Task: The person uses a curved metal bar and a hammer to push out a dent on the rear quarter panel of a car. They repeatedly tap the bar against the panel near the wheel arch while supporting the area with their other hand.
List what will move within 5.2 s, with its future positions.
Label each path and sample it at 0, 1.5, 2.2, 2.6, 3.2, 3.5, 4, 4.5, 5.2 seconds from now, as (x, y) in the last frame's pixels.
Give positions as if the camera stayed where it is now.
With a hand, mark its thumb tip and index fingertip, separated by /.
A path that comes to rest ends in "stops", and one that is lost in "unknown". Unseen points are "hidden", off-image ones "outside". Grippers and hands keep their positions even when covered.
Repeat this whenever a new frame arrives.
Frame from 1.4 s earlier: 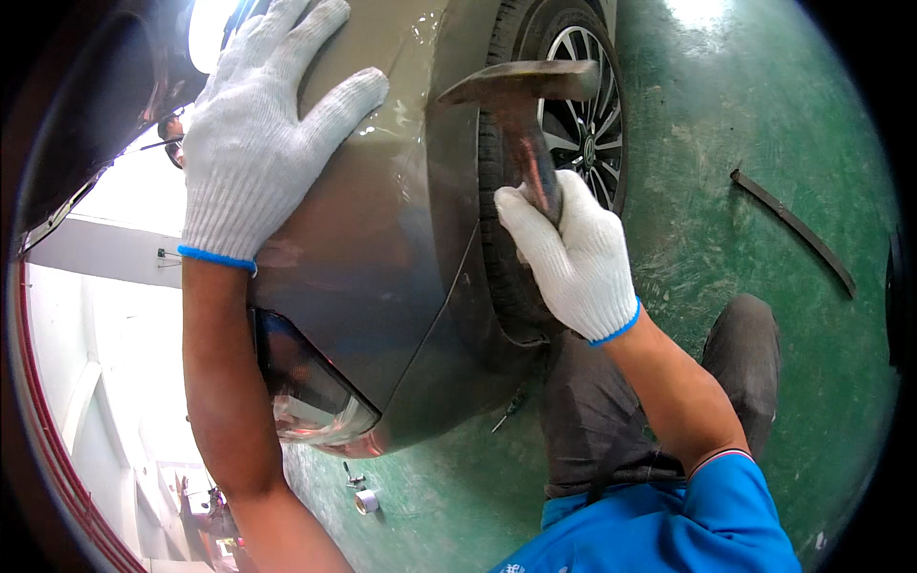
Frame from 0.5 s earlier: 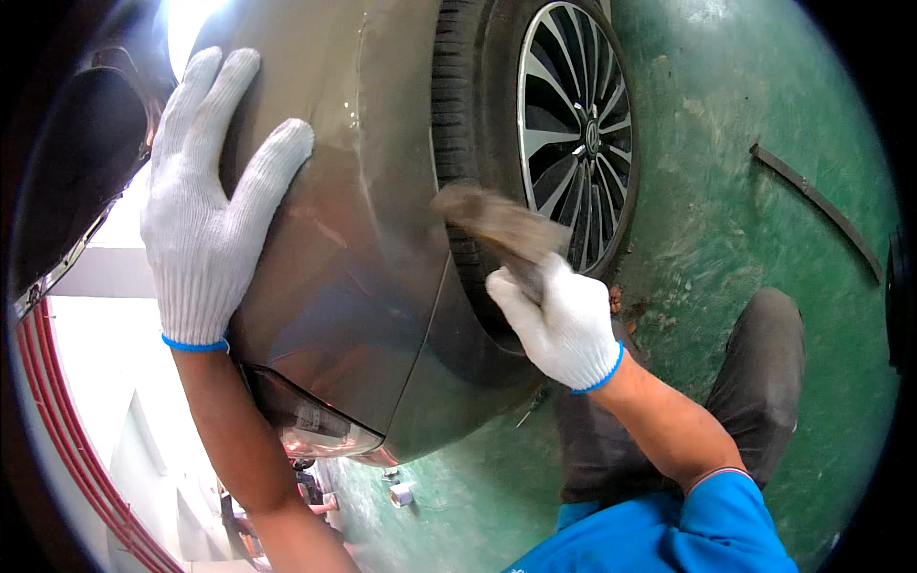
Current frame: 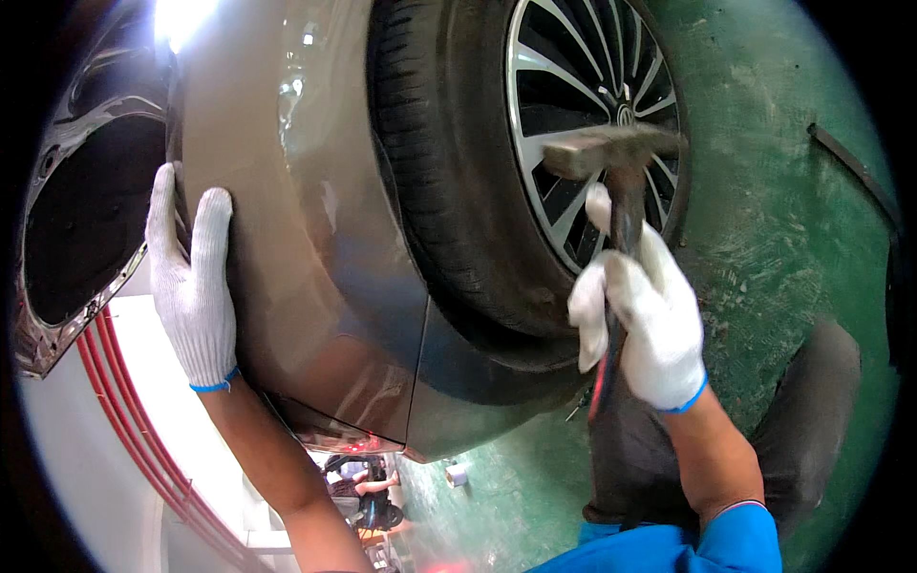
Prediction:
metal hammer: (626, 229) (490, 307) (566, 223) (525, 366) (581, 378) (578, 389) (429, 406) (516, 417) (531, 377)
left hand: (212, 193)/(172, 172) (160, 221)/(139, 190) (161, 192)/(152, 174) (165, 194)/(152, 195) (163, 282)/(139, 260) (181, 278)/(141, 225) (181, 255)/(141, 200) (166, 247)/(155, 250) (164, 307)/(149, 290)
right hand: (618, 256)/(591, 208) (482, 325)/(457, 349) (548, 217)/(501, 258) (485, 370)/(478, 409) (509, 370)/(492, 417) (495, 382)/(478, 436) (420, 427)/(412, 456) (463, 438)/(447, 460) (464, 366)/(435, 419)

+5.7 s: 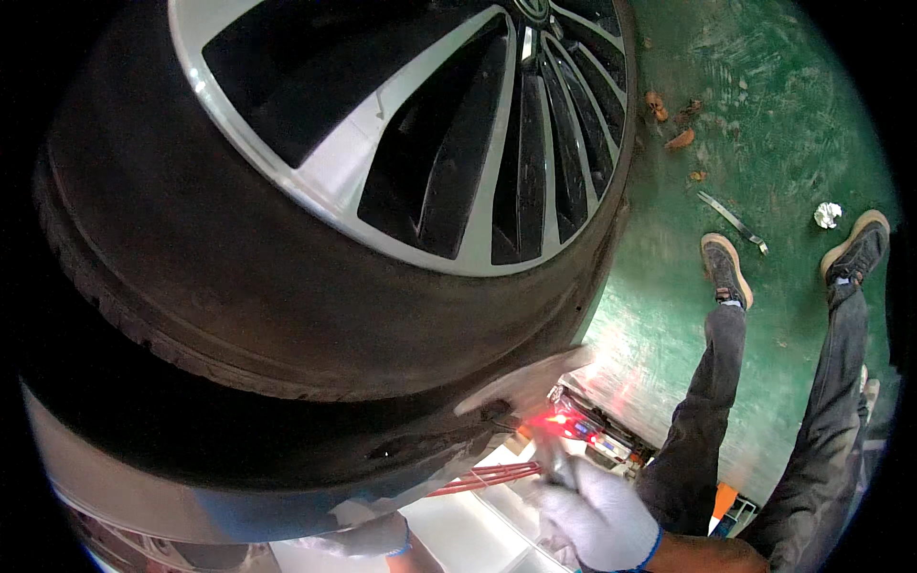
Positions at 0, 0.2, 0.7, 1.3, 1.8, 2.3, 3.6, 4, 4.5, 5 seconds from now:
metal hammer: (552, 456) (519, 478) (578, 433) (567, 433) (595, 430) (579, 424) (622, 418) (551, 429) (558, 412) (547, 419)
left hand: (340, 501)/(316, 503) (339, 501)/(314, 502) (334, 506)/(306, 507) (342, 498)/(305, 510) (314, 516)/(287, 511) (342, 507)/(274, 510) (325, 509)/(242, 508) (321, 493)/(240, 501) (331, 490)/(249, 500) (334, 492)/(252, 497)
right hand: (527, 493)/(526, 506) (541, 489)/(537, 481) (542, 481)/(529, 490) (539, 489)/(529, 497) (555, 485)/(554, 478) (559, 480)/(559, 478) (584, 440)/(605, 413) (518, 449)/(529, 433) (524, 431)/(538, 418) (509, 435)/(523, 420)

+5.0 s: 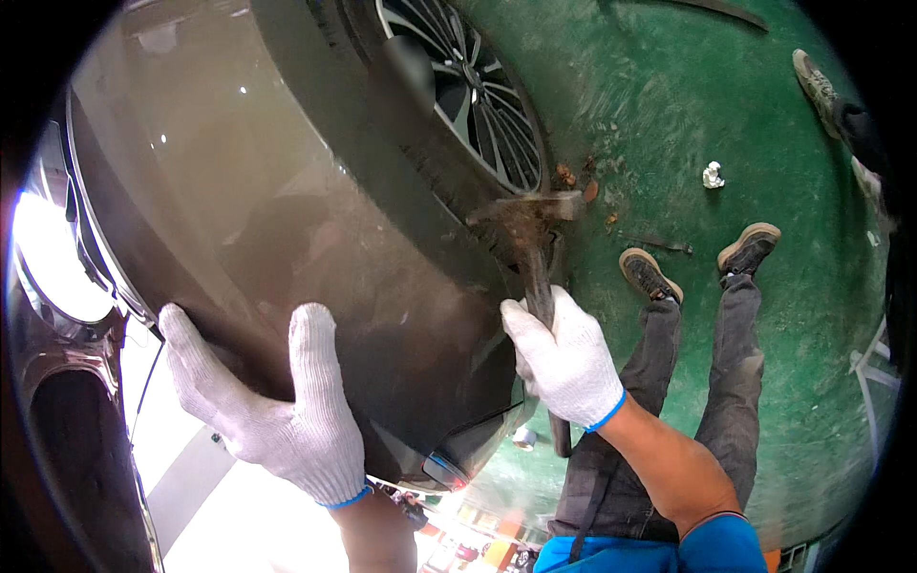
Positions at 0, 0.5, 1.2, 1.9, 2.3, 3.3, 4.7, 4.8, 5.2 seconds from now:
metal hammer: (537, 284) (535, 284) (665, 274) (542, 230) (536, 234) (515, 241) (512, 237) (565, 242) (719, 268)
left hand: (298, 312)/(176, 313) (290, 315)/(180, 309) (433, 291)/(382, 201) (470, 383)/(453, 318) (466, 380)/(447, 316) (428, 363)/(408, 288) (437, 362)/(419, 307) (426, 367)/(400, 324) (432, 456)/(375, 447)
right hand: (506, 312)/(516, 323) (507, 307)/(518, 319) (641, 283)/(639, 293) (494, 283)/(518, 258) (506, 278)/(530, 269) (459, 269)/(492, 248) (477, 269)/(503, 258) (527, 274)/(544, 275) (693, 275)/(690, 277)

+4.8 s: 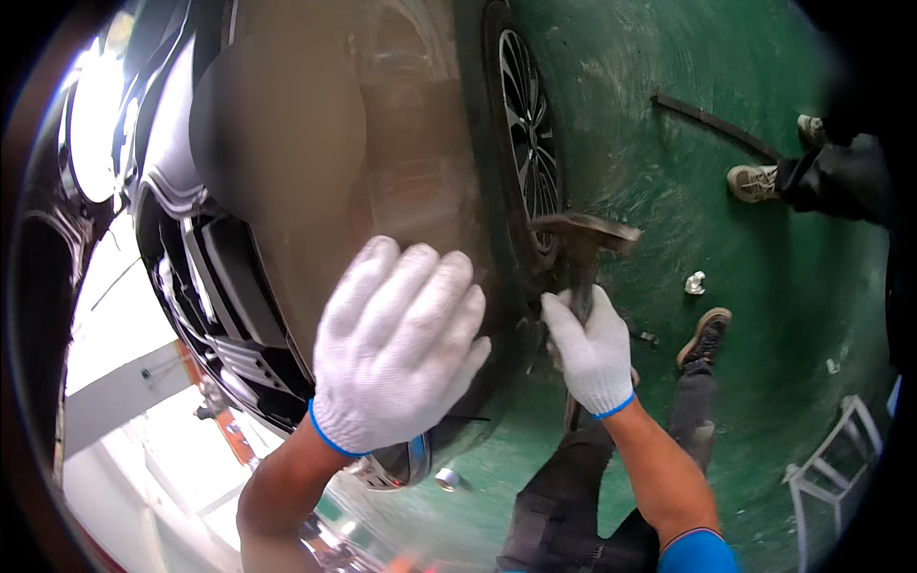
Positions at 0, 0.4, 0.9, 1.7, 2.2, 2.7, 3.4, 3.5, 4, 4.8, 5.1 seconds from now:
metal hammer: (582, 289) (689, 335) (482, 377) (477, 331) (531, 354) (693, 370) (637, 368) (623, 349) (554, 342) (540, 280) (536, 298)
left hand: (463, 344)/(475, 296) (407, 441)/(355, 418) (415, 468)/(379, 450) (415, 477)/(394, 465) (425, 484)/(402, 467) (390, 466)/(368, 445) (452, 270)/(477, 170) (450, 335)/(481, 254) (440, 396)/(456, 364) (435, 394)/(450, 367) (434, 397)/(452, 370)
right hand: (548, 303)/(556, 310) (669, 336)/(665, 340) (452, 337)/(476, 365) (525, 340)/(519, 331) (562, 365)/(528, 342) (662, 391)/(683, 385) (637, 396)/(632, 384) (603, 373)/(598, 373) (509, 359)/(527, 333) (515, 297)/(540, 283) (512, 315)/(541, 295)

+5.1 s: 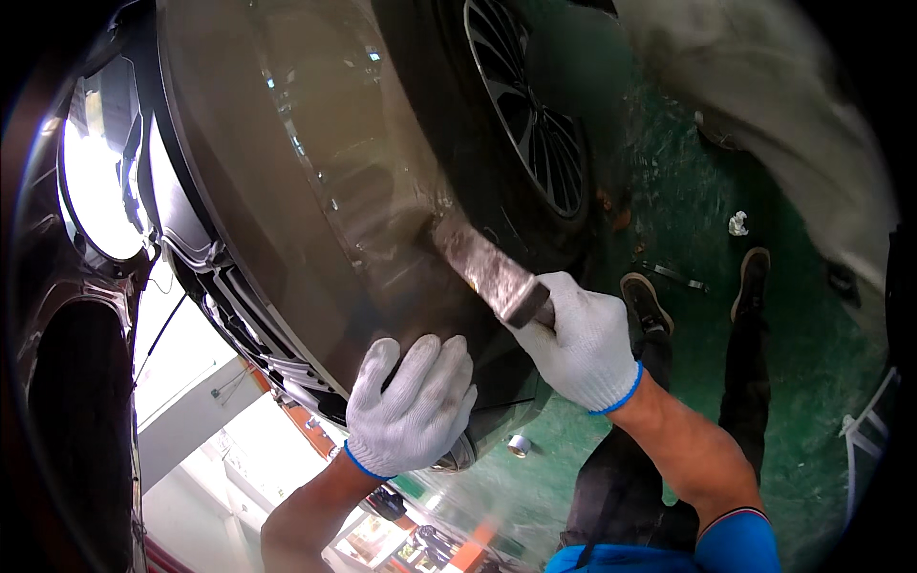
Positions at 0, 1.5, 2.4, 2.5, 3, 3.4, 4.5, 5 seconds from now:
metal hammer: (523, 298) (604, 308) (527, 284) (520, 283) (717, 328) (730, 308) (580, 272) (601, 257)
left hand: (454, 390)/(462, 368) (476, 371)/(483, 321) (477, 371)/(483, 331) (475, 365)/(482, 328) (467, 326)/(475, 244) (512, 286)/(498, 213) (520, 361)/(519, 298) (528, 382)/(530, 323)
right hand: (504, 316)/(527, 295) (576, 325)/(585, 324) (511, 299)/(536, 294) (503, 295)/(530, 288) (704, 318)/(703, 328) (715, 297)/(711, 308) (563, 293)/(573, 303) (573, 281)/(584, 293)

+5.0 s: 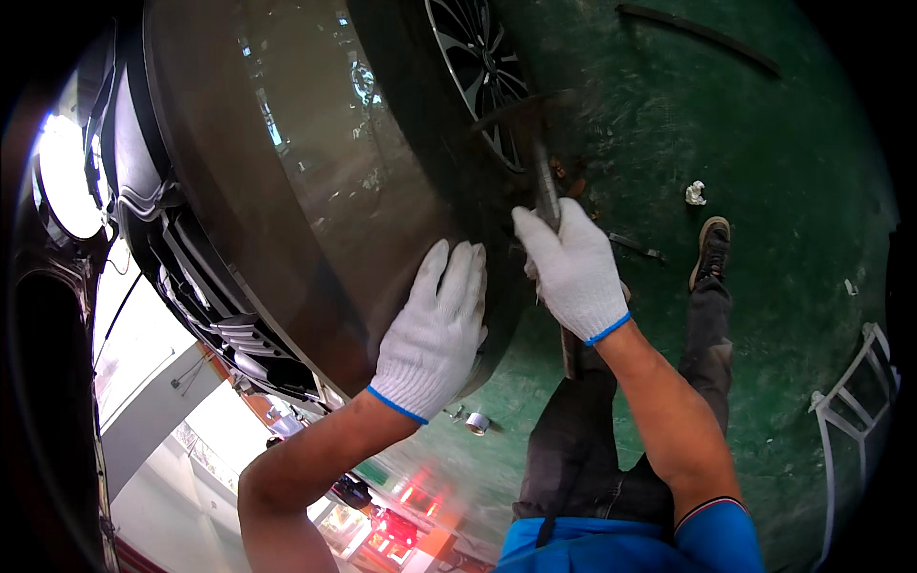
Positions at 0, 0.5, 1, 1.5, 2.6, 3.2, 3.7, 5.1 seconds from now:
metal hammer: (546, 193) (568, 218) (742, 260) (722, 219) (592, 64) (642, 97) (694, 199) (491, 199)
left hand: (476, 331)/(475, 266) (507, 386)/(498, 361) (348, 383)/(288, 367) (331, 309)/(264, 315) (355, 306)/(273, 312) (350, 302)/(270, 308) (326, 312)/(257, 321) (425, 338)/(418, 298)
right hand: (517, 215)/(530, 233) (546, 235)/(558, 246) (732, 253)/(731, 267) (718, 232)/(722, 245) (591, 119)/(600, 132) (632, 135)/(640, 149) (690, 238)/(692, 249) (457, 233)/(474, 218)

